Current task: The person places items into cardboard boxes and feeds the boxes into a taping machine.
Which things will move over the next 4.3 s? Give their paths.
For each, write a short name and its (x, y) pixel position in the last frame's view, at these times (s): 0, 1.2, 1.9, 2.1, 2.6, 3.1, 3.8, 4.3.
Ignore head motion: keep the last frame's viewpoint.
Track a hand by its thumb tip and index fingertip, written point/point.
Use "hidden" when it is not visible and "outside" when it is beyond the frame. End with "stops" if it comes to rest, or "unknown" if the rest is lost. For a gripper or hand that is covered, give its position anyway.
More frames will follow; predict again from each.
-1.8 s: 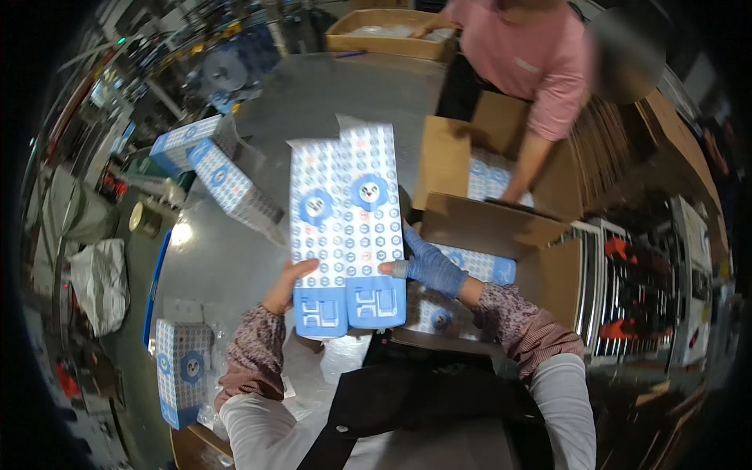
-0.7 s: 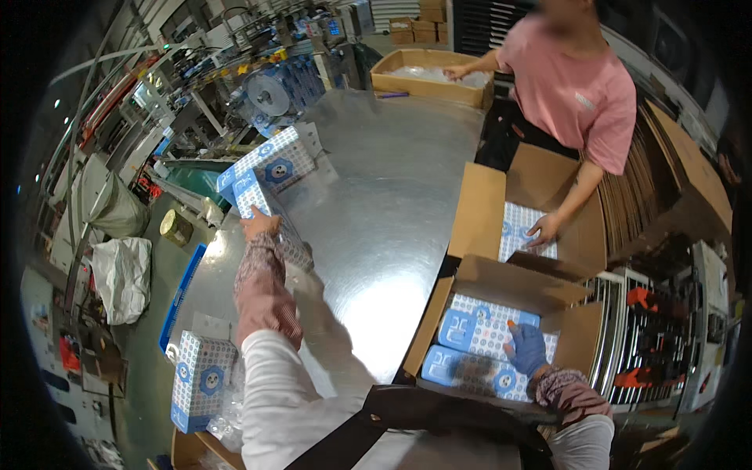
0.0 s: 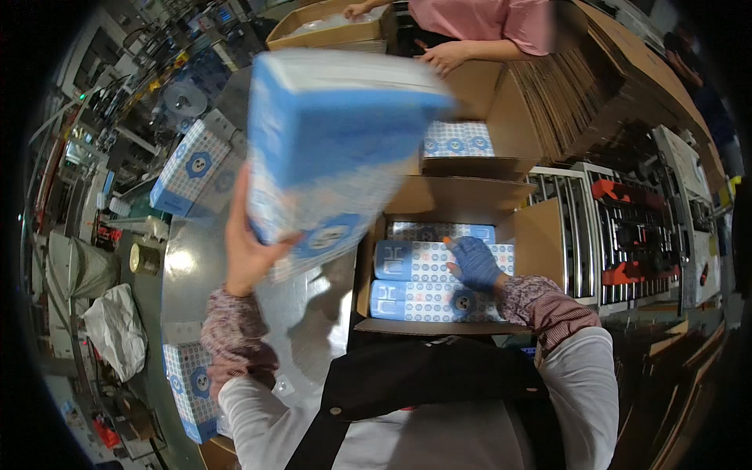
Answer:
pair of blue and white tissue packs: (437, 282) (651, 268) (651, 268) (651, 268) hidden hidden hidden hidden
blue and white tissue pack: (329, 159) (560, 223) (560, 223) (560, 223) hidden hidden hidden hidden
brown cardboard box: (452, 258) (476, 258) (550, 250) (544, 251) (546, 257) (571, 229) (643, 211) (706, 263)
left hand: (301, 235)/(253, 165) (393, 253)/(385, 228) (520, 319)/(535, 277) (515, 265)/(508, 222) (498, 232)/(488, 219) (531, 227)/(520, 216) (595, 249)/(596, 236) (429, 292)/(420, 277)
right hand: (450, 266)/(448, 239) (554, 256)/(559, 258) (558, 262)/(559, 254) (565, 231)/(571, 235) (588, 255)/(596, 246) (615, 197)/(614, 201) (625, 209)/(633, 197) unknown

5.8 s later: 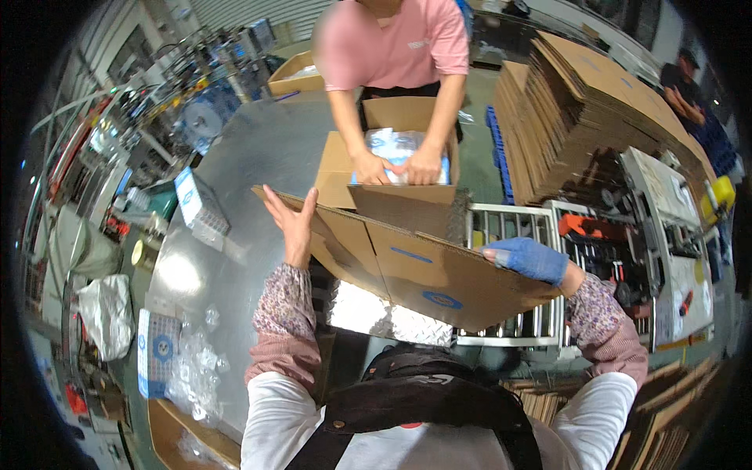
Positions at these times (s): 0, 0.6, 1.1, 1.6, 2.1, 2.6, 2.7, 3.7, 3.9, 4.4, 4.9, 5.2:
brown cardboard box: (405, 268) (363, 266) (367, 274) (447, 278) (398, 293) (419, 301) (419, 302) (410, 289) (393, 276) (433, 278) (384, 273) (384, 273)
bunch of three blue and white tissue packs: hidden hidden hidden hidden hidden hidden hidden (209, 198) (209, 198) (209, 198) (213, 193) (217, 213)
left hand: (314, 192)/(265, 185) (330, 329)/(337, 295) (355, 269)/(357, 262) (370, 270)/(380, 262) (327, 263)/(306, 233) (326, 280)/(317, 263) (332, 287)/(323, 275) (332, 284)/(334, 257) (268, 224)/(266, 212) (183, 190)/(177, 181) (197, 185)/(191, 170) (203, 222)/(194, 202)
right hand: (492, 250)/(486, 260) (370, 274)/(368, 252) (394, 263)/(398, 244) (550, 286)/(529, 285) (486, 266)/(478, 268) (515, 294)/(516, 283) (509, 291)/(510, 280) (496, 282)/(497, 274) (467, 275)/(472, 269) (518, 280)/(534, 277) (285, 217)/(292, 213) (232, 227)/(242, 217)

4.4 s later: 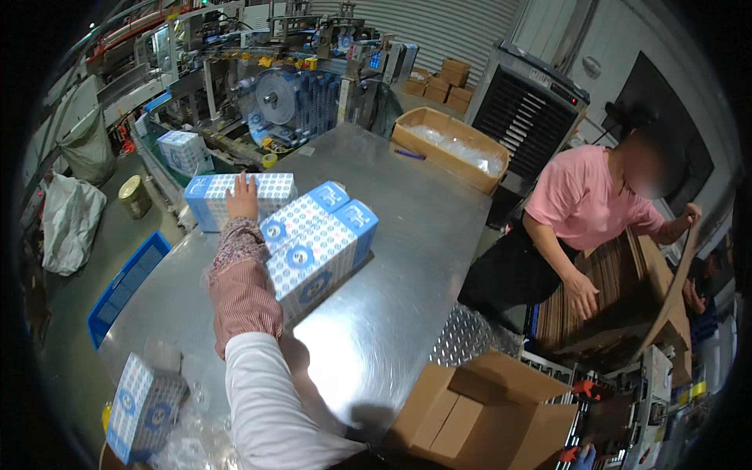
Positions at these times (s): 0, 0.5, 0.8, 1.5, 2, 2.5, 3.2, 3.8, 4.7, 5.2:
bunch of three blue and white tissue packs: (300, 235) (305, 239) (323, 292) (361, 348) (518, 426) (484, 427) (464, 428) stops
clear plastic adhesive hooks: hidden hidden hidden hidden hidden hidden (381, 390) (475, 397) (254, 457) (472, 443)
left hand: (253, 196)/(251, 179) (281, 207)/(279, 179) (290, 287)/(285, 246) (295, 336)/(307, 334) (494, 462)/(546, 401) (482, 411)/(482, 391) (385, 405)/(380, 393) (471, 413)/(469, 410) (255, 452)/(257, 450) (474, 441)/(481, 425)
right hand: (584, 447)/(587, 444) (444, 361)/(444, 353) (356, 335)/(362, 319) (419, 383)/(409, 350) outside/(481, 464) (483, 444)/(491, 421) (447, 457)/(443, 450) (442, 452)/(441, 450) (443, 456)/(441, 455) outside/(461, 467)

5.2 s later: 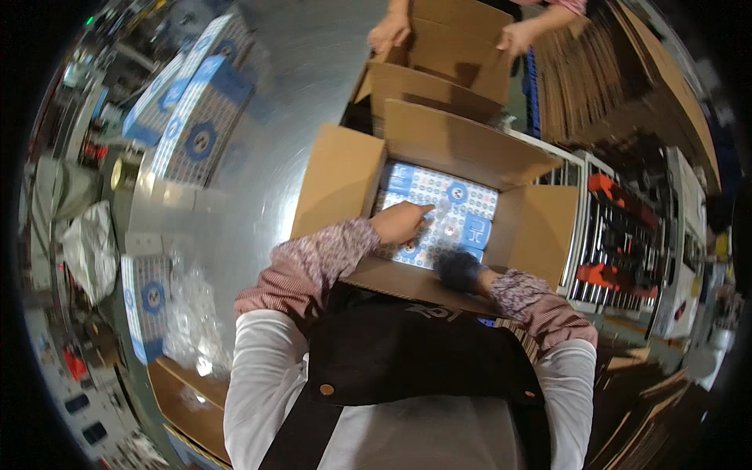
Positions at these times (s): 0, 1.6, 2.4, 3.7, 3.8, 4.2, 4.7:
brown cardboard box: (437, 214) (420, 198) (414, 196) (425, 190) stops
clear plastic adhesive hooks: (425, 226) (438, 188) (437, 217) hidden hidden hidden hidden
blue and white tissue pack: hidden hidden (180, 110) (182, 121) (204, 133) (274, 94) (405, 238)
left hand: (426, 222)/(435, 200) (340, 197)/(353, 181) (339, 192)/(350, 182) (222, 126)/(210, 121) (224, 146)/(208, 124) (241, 122)/(221, 72) (401, 236)/(419, 209)
right hand: (445, 275)/(445, 271) (447, 193)/(451, 194) (441, 220)/(445, 219) (432, 220)/(437, 196) (431, 218)/(436, 194) (453, 199)/(454, 175) (429, 201)/(429, 176)

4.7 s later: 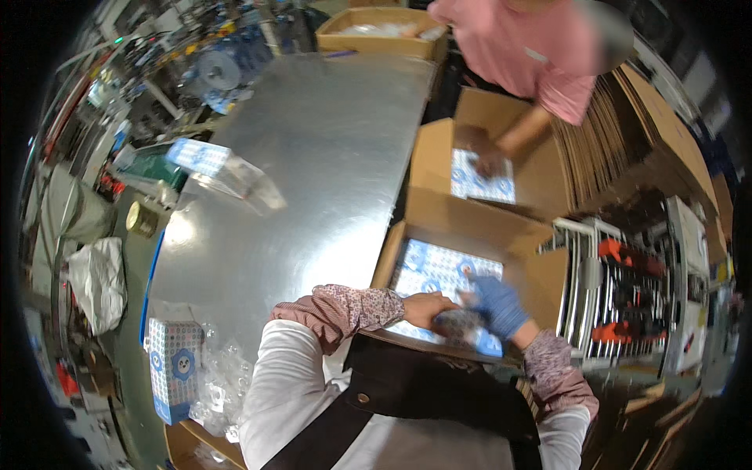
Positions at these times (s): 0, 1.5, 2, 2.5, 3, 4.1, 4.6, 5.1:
brown cardboard box: (464, 288) (464, 288) (464, 288) (464, 288) (464, 288) (483, 292) (531, 302) (552, 299)
blue and white tissue pack: (217, 168) (448, 292) (454, 282) stops
blue and white tissue pack: hidden (180, 162) (180, 162) (202, 188) (310, 221) (609, 299) stops
left hand: (441, 328)/(455, 302) (454, 306)/(463, 270) (404, 248)/(401, 233) (287, 214)/(273, 198) (304, 229)/(279, 172) (427, 290)/(419, 260) (411, 272)/(402, 272) (510, 311)/(519, 281)
right hand: (471, 301)/(470, 279) (468, 299)/(466, 282) (479, 290)/(482, 272) (483, 288)/(484, 274) (474, 288)/(477, 272) (558, 312)/(564, 311) (606, 320)/(602, 324) (559, 295)/(557, 293)

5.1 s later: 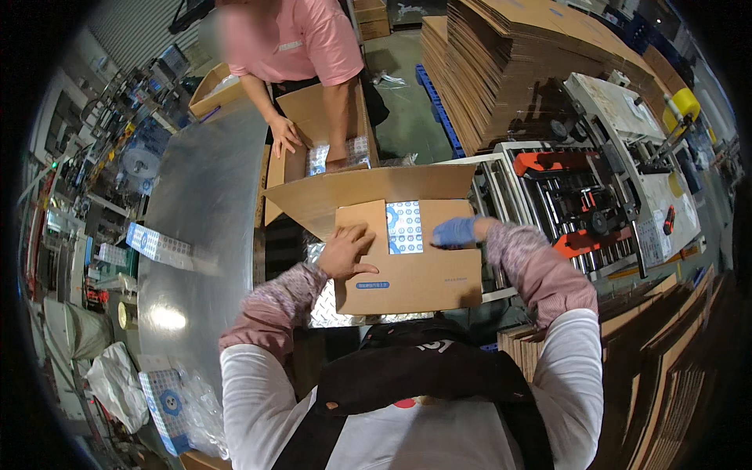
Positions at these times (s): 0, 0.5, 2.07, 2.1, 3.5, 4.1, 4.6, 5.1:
brown cardboard box: (405, 247) (403, 262) (576, 182) (576, 182) hidden hidden hidden hidden
brown cardboard box: hidden hidden hidden hidden (364, 251) (365, 281) (311, 279) (294, 280)
left hand: (374, 275)/(375, 242) (349, 250)/(341, 237) (421, 313)/(419, 312) (418, 313)/(415, 312) (235, 269)/(216, 258) (235, 229)/(190, 233) (218, 303)/(198, 254) (311, 330)/(308, 290)
right hand: (431, 239)/(436, 237) (463, 260)/(463, 248) (492, 244)/(503, 225) (482, 262)/(494, 245) (601, 123)/(594, 119) (425, 254)/(418, 252) (412, 233)/(387, 197) (304, 216)/(301, 206)

